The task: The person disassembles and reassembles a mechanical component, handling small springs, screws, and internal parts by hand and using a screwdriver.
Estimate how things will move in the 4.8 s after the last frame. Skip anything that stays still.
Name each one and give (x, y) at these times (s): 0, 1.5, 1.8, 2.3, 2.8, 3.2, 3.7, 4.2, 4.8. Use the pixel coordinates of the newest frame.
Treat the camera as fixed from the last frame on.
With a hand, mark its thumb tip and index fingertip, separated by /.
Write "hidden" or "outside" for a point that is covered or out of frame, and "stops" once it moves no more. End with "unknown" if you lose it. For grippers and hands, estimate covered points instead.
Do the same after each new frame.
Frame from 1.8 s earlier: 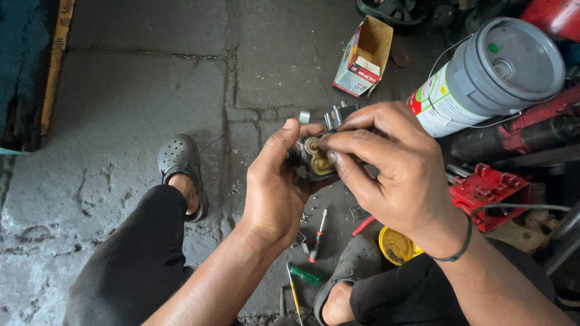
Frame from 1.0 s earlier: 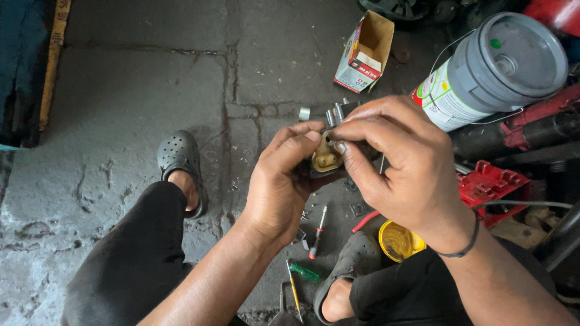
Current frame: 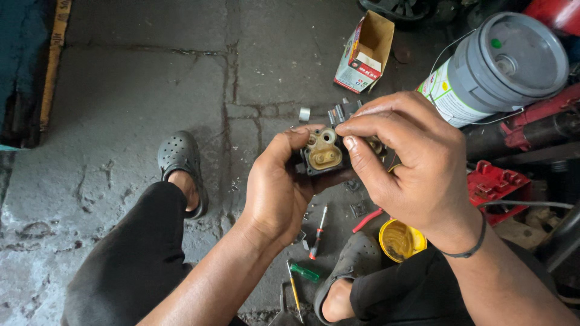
black pump housing with tan chambers: (337, 149) (334, 148) (333, 146) (325, 142) (325, 139) (331, 133) (332, 132) (342, 136) (367, 117)
square black cover plate: (357, 209) (357, 209) (357, 209) (357, 209) (357, 209) (357, 209) hidden hidden (459, 86)
left hand: (298, 134)/(325, 130) (292, 128)/(328, 132) (303, 132)/(321, 127) (288, 133)/(309, 126) (291, 127)/(314, 124) (292, 125)/(311, 117) (286, 124)/(310, 116) (299, 123)/(323, 116) (323, 99)/(349, 94)
right hand: (352, 137)/(347, 127) (357, 130)/(353, 123) (363, 125)/(362, 121) (388, 134)/(381, 132) (400, 109)/(393, 106) (352, 166)/(359, 168) (361, 206)/(375, 196) (349, 193)/(369, 190) (514, 94)/(458, 80)

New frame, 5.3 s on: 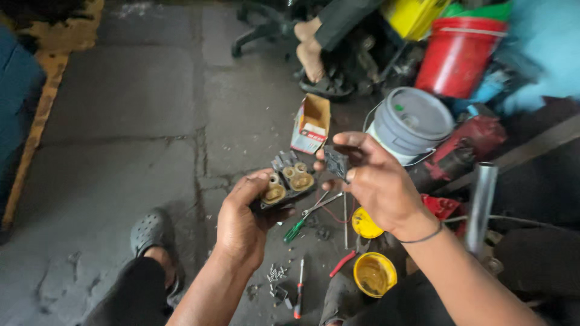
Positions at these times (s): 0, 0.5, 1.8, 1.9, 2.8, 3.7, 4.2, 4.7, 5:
black pump housing with tan chambers: (285, 184) (295, 192) (290, 200) (289, 200) (287, 200) (291, 218) (308, 247) (302, 250) (287, 228)
square black cover plate: (336, 163) (330, 168) (311, 200) (311, 200) (323, 194) (327, 167) (303, 202) (285, 202) (262, 190)
left hand: (260, 177)/(274, 173) (268, 183)/(282, 177) (264, 188)/(273, 181) (262, 188)/(272, 181) (258, 186)/(275, 186) (247, 181)/(279, 200) (285, 189)/(305, 223) (283, 204)/(295, 230) (256, 184)/(278, 199)
right hand: (353, 174)/(338, 142) (334, 188)/(340, 143) (314, 216)/(307, 172) (314, 218)/(307, 173) (323, 206)/(319, 168) (333, 179)/(336, 151) (315, 216)/(297, 170) (309, 196)/(292, 173) (283, 218)/(281, 215)

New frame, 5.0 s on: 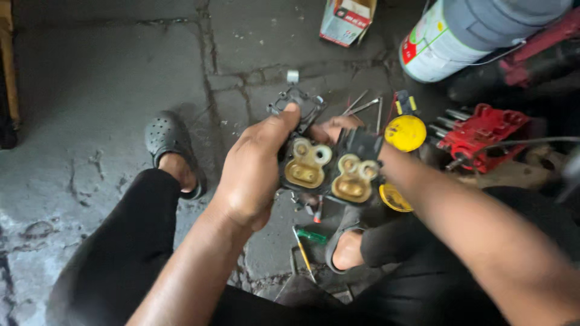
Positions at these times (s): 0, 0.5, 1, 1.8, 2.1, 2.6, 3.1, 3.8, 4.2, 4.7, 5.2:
black pump housing with tan chambers: (331, 168) (301, 145) (312, 143) (321, 111) (325, 117) (337, 129) (334, 131) (332, 133) (333, 138) (333, 131) (332, 132)
square black cover plate: (295, 107) (248, 89) (246, 85) (260, 82) (266, 81) (287, 80) (286, 82) (286, 81) (289, 81) (284, 86) (282, 86)
small brass valve piece: hidden hidden hidden (414, 64) (404, 75) (336, 118) (330, 119) (329, 119) (330, 123) (328, 121) (324, 119)
left hand: (288, 101)/(320, 125) (239, 96)/(284, 114) (235, 92)/(284, 111) (253, 78)/(298, 95) (261, 79)/(303, 99) (283, 84)/(318, 106) (283, 85)/(318, 107) (287, 86)/(319, 108) (294, 87)/(321, 109) (282, 87)/(316, 109) (282, 88)/(313, 110)
right hand: (317, 137)/(315, 132) (310, 146)/(311, 140) (318, 104)/(317, 99) (434, 70)/(429, 59) (422, 82)/(413, 70) (349, 129)/(346, 106) (343, 127)/(336, 106) (344, 127)/(343, 110) (343, 129)/(344, 110) (344, 124)/(340, 107) (347, 132)/(336, 116)

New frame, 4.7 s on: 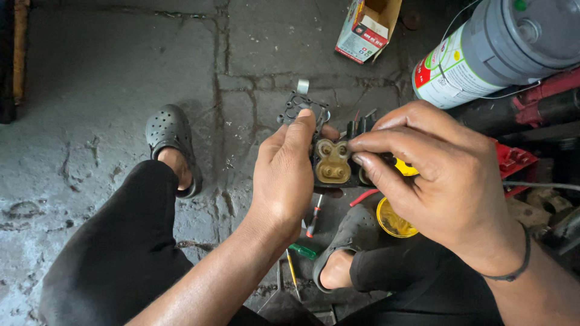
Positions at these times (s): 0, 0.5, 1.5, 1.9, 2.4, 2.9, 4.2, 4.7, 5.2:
black pump housing with tan chambers: (347, 161) (345, 161) (341, 156) (342, 157) (344, 159) (344, 161) (339, 151) stops
square black cover plate: (304, 111) (302, 111) (297, 106) (299, 107) (300, 106) (303, 107) (293, 108) stops
small brass valve piece: (343, 150) (343, 150) (337, 145) (338, 147) hidden hidden (334, 143) (333, 140) (328, 139)
left hand: (303, 113)/(332, 137) (302, 113)/(329, 137) (295, 108)/(323, 132) (296, 108)/(324, 133) (300, 108)/(327, 133) (305, 112)/(329, 135) (292, 106)/(322, 127) stops
right hand: (361, 157)/(360, 141) (364, 165)/(355, 150) (355, 156)/(350, 145) (355, 156)/(348, 146) (355, 157)/(353, 144) (355, 158)/(359, 143) (355, 151)/(349, 141) (353, 155)/(346, 142) (355, 148)/(349, 136)

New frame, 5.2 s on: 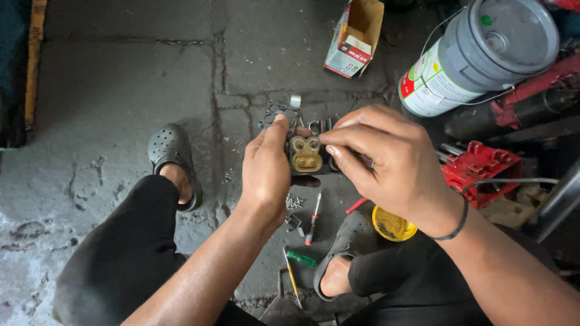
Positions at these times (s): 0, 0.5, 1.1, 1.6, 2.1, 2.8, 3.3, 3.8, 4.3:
black pump housing with tan chambers: (323, 154) (340, 178) (354, 195) (348, 185) (335, 168) (345, 190) (340, 181) (327, 157) (324, 154)
square black cover plate: (279, 120) (310, 127) (329, 133) (345, 111) (348, 108) (350, 145) (359, 105) (354, 125) (350, 126)
small brass valve piece: (314, 144) (334, 168) (348, 185) (341, 174) (328, 159) (340, 178) (332, 169) hidden hidden
left hand: (278, 117)/(308, 134) (307, 129)/(329, 146) (324, 136)/(345, 169) (308, 126)/(342, 153) (294, 117)/(325, 144) (321, 142)/(341, 147) (304, 116)/(333, 156) (279, 101)/(321, 136) (273, 96)/(315, 131)
right hand: (335, 148)/(329, 137) (347, 137)/(342, 106) (342, 156)/(338, 126) (352, 135)/(361, 82) (354, 131)/(365, 92) (374, 156)/(340, 127) (379, 124)/(376, 103) (350, 164)/(442, 48) (344, 168)/(446, 45)

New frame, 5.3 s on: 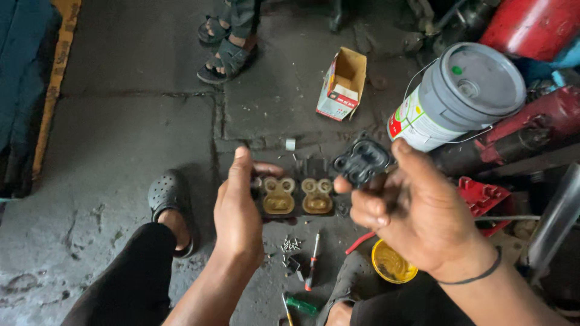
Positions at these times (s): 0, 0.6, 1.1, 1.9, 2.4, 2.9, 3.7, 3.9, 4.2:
black pump housing with tan chambers: (297, 192) (294, 193) (320, 239) (324, 260) (300, 245) (298, 222) (310, 235) (321, 240) (329, 250)
square black cover plate: (363, 162) (359, 180) (338, 183) (331, 202) (309, 182) (302, 167) (313, 177) (320, 180) (330, 188)
small brass valve piece: (287, 185) (284, 186) (315, 226) (321, 244) (295, 230) (291, 209) (305, 221) (315, 227) (324, 236)
left hand: (235, 153)/(279, 176) (239, 155)/(276, 177) (284, 172)/(314, 188) (304, 199)/(318, 199) (282, 180)/(298, 187) (279, 164)/(299, 173) (282, 173)/(297, 169) (288, 179)/(299, 176) (294, 188)/(308, 182)
right hand: (405, 144)/(362, 164) (394, 160)/(342, 211) (359, 158)/(352, 177) (418, 149)/(407, 147) (419, 261)/(411, 260) (396, 245)/(406, 240) (428, 216)/(433, 206) (492, 177)/(501, 165) (379, 182)/(357, 172)

